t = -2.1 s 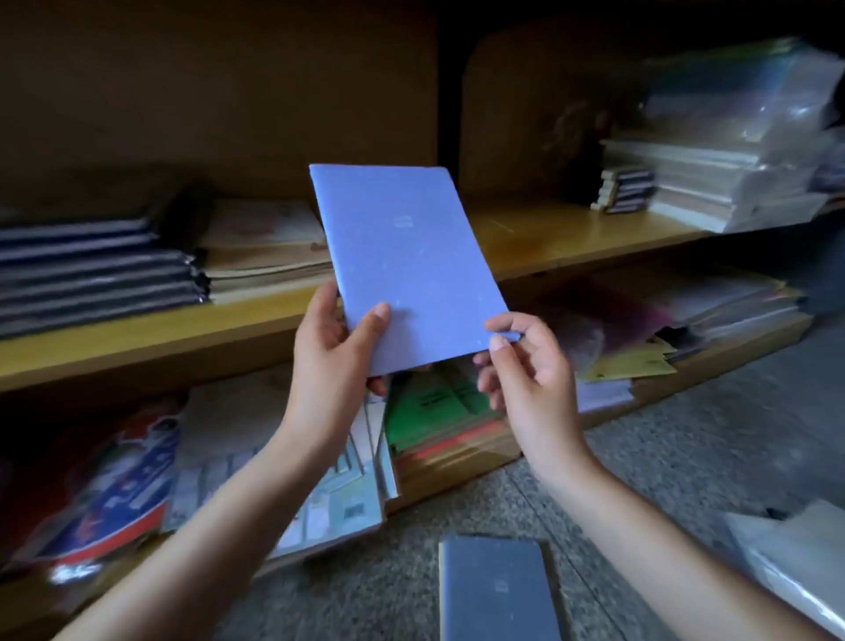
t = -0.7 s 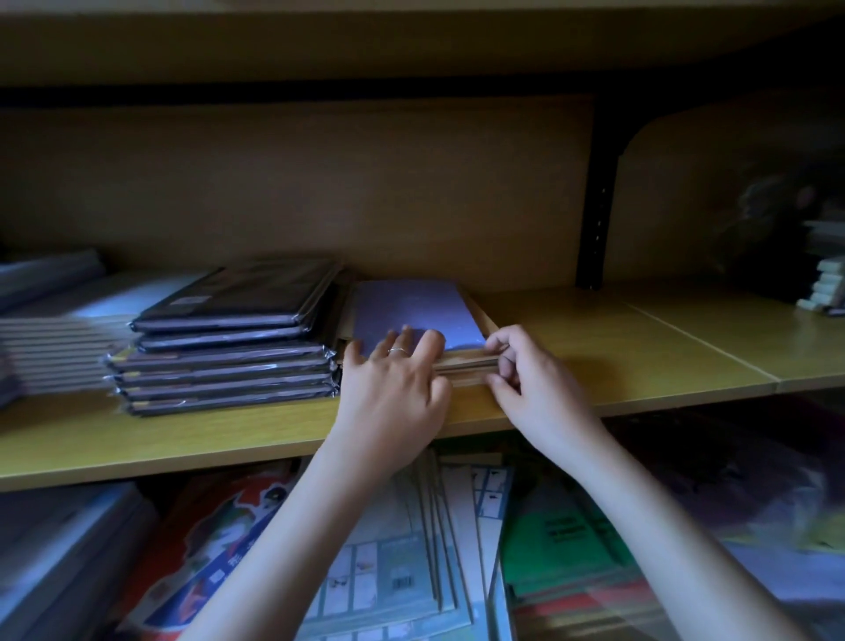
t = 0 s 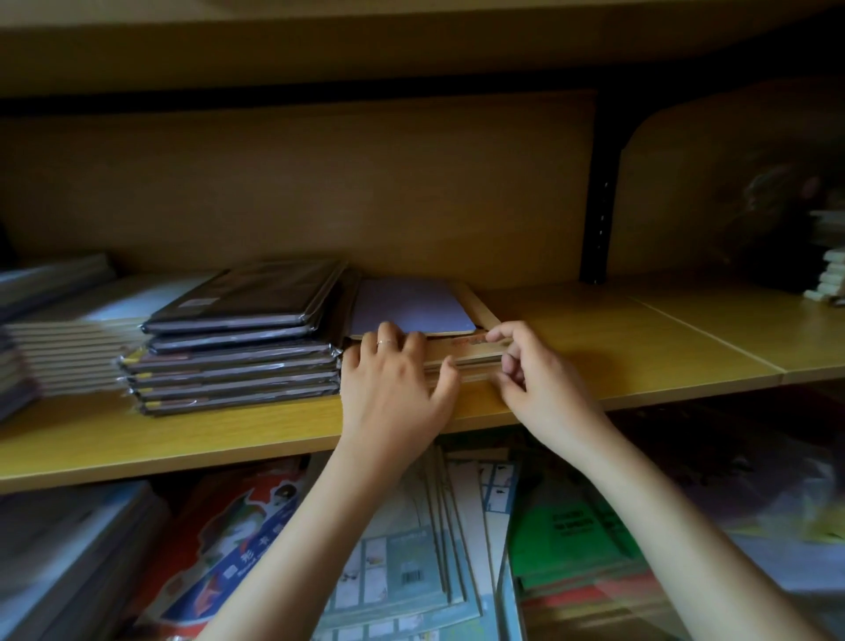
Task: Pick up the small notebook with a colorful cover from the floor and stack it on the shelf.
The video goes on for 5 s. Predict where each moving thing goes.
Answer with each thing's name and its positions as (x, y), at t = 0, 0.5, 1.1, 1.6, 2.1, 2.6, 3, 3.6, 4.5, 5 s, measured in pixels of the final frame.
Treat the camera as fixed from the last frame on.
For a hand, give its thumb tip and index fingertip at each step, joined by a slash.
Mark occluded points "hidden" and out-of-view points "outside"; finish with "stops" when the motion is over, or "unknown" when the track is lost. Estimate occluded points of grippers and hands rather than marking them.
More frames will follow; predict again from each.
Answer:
small gray-blue patterned notebook: outside outside outside outside outside (759, 529) (476, 316) (425, 308) (406, 303) (407, 303)
left hand: (453, 359)/(419, 346) (535, 513)/(540, 483) outside outside outside (662, 616)/(630, 510) (428, 355)/(399, 307) (395, 369)/(385, 346) (472, 366)/(435, 323) (473, 361)/(441, 332)
right hand: (489, 371)/(484, 333) (546, 424)/(532, 412) outside outside outside outside (585, 440)/(581, 372) (493, 341)/(503, 295) (466, 366)/(471, 301) (478, 376)/(457, 330)

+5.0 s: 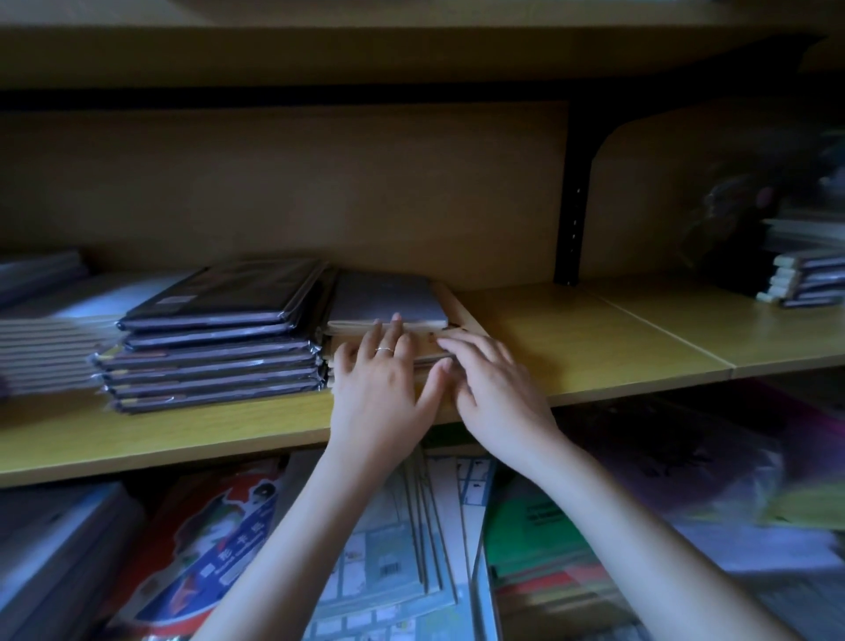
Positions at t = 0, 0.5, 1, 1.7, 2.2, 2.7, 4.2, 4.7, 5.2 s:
bunch of small purple and yellow notebooks: outside outside outside outside outside outside (386, 303) (376, 295) (376, 288)
left hand: (448, 356)/(418, 329) outside outside outside outside outside/(631, 605) (402, 376)/(392, 369) (437, 374)/(409, 354) (440, 343)/(414, 312)
right hand: (453, 371)/(433, 327) outside outside outside outside outside (452, 327)/(460, 294) (445, 325)/(448, 315) (473, 326)/(462, 326)

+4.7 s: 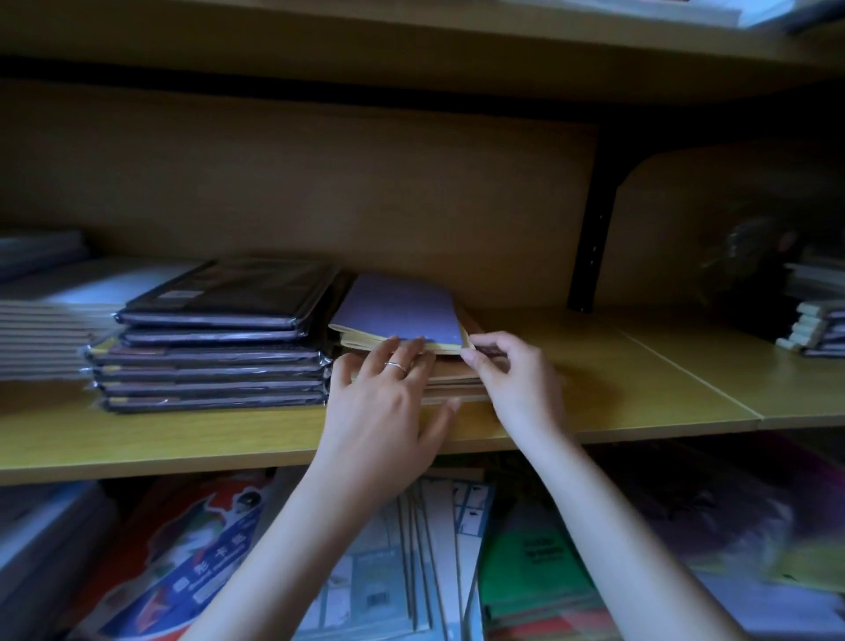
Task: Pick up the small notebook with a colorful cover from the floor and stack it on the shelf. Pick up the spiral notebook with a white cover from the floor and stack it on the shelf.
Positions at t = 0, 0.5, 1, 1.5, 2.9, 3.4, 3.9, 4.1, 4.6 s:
left hand: (454, 401)/(422, 374) (458, 366)/(430, 330) (493, 447)/(497, 427) outside outside unknown
right hand: (463, 347)/(465, 337) (492, 351)/(481, 349) (558, 400)/(541, 403) outside unknown

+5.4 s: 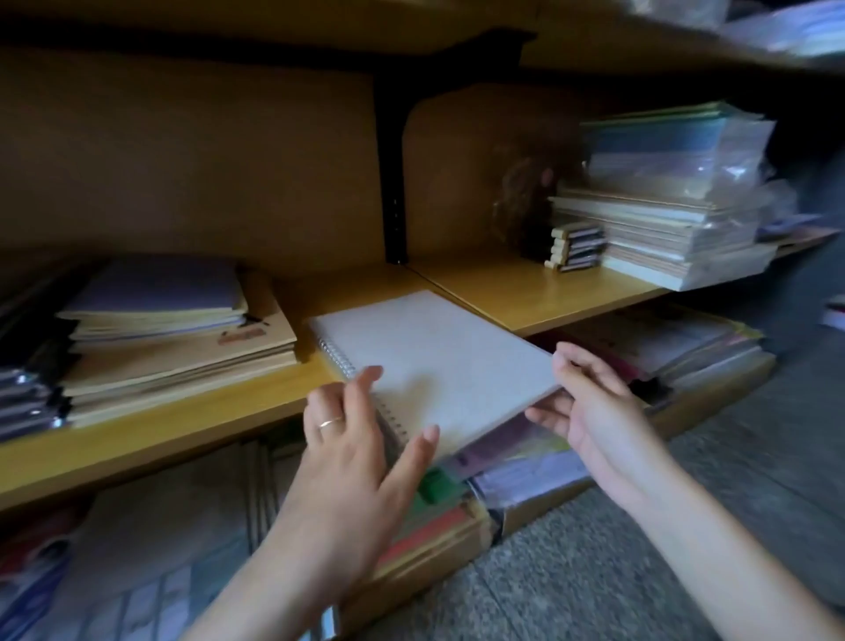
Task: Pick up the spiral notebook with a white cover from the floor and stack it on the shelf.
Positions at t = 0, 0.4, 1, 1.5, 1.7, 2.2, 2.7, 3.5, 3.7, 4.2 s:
white spiral notebook: (433, 366) (407, 341) (361, 307) (364, 305) (369, 311) stops
left hand: (433, 414)/(386, 363) (428, 437)/(426, 392) (359, 340)/(379, 321) (404, 352)/(400, 338) (405, 348)/(397, 340) (472, 441)/(474, 424) outside outside outside outside
right hand: (547, 364)/(545, 344) (477, 371)/(523, 320) (437, 387)/(420, 323) (448, 385)/(417, 320) (450, 385)/(416, 319) (553, 469)/(515, 448) outside outside outside outside

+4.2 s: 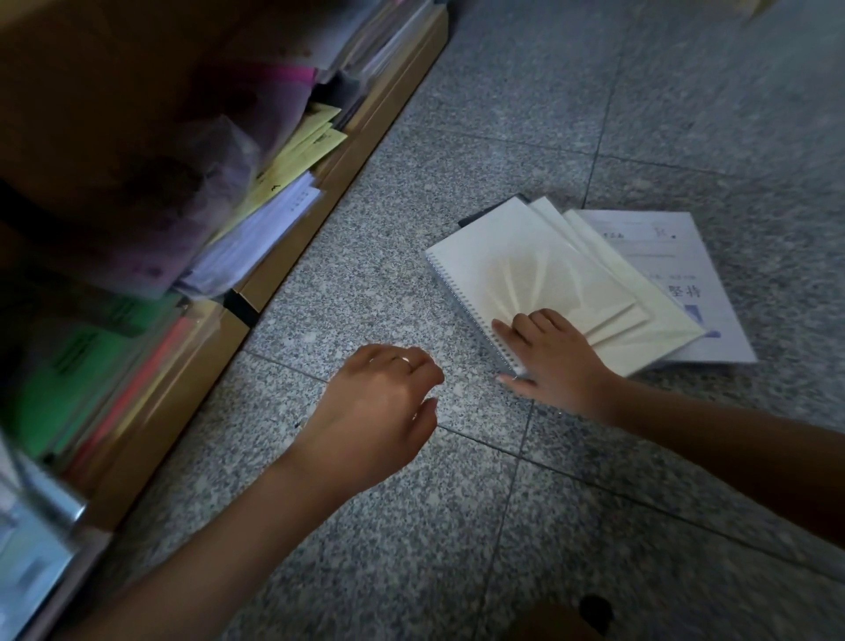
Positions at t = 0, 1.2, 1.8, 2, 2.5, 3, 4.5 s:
white spiral notebook: (526, 278) (335, 365) outside outside outside outside outside
left hand: (431, 398)/(434, 392) (335, 387)/(367, 357) outside outside outside outside (268, 390)/(283, 373)
right hand: (497, 373)/(504, 320) (385, 419)/(379, 384) (248, 232)/(229, 217) (81, 86)/(37, 58) outside outside (311, 311)/(275, 279)

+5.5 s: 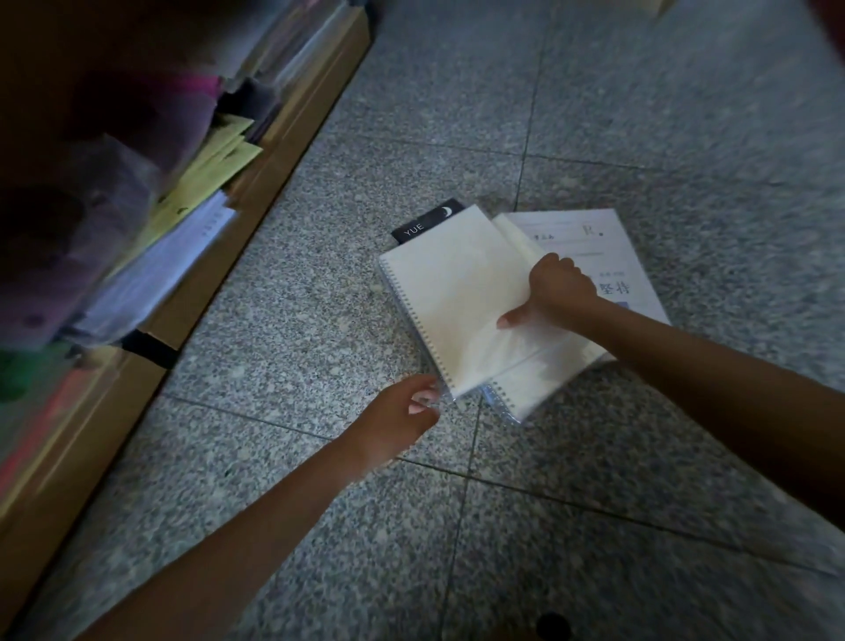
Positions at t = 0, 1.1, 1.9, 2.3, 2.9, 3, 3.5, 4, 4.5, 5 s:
white spiral notebook: (473, 297) (189, 215) hidden hidden hidden hidden hidden hidden hidden hidden
white spiral notebook: (544, 373) (544, 373) hidden hidden hidden hidden hidden hidden (517, 314) (506, 315)
left hand: (437, 410)/(444, 382) (232, 335)/(204, 271) unknown
right hand: (496, 323)/(550, 265) (349, 241)/(328, 203) outside outside outside outside outside outside (423, 317)/(409, 287) (510, 330)/(576, 263)

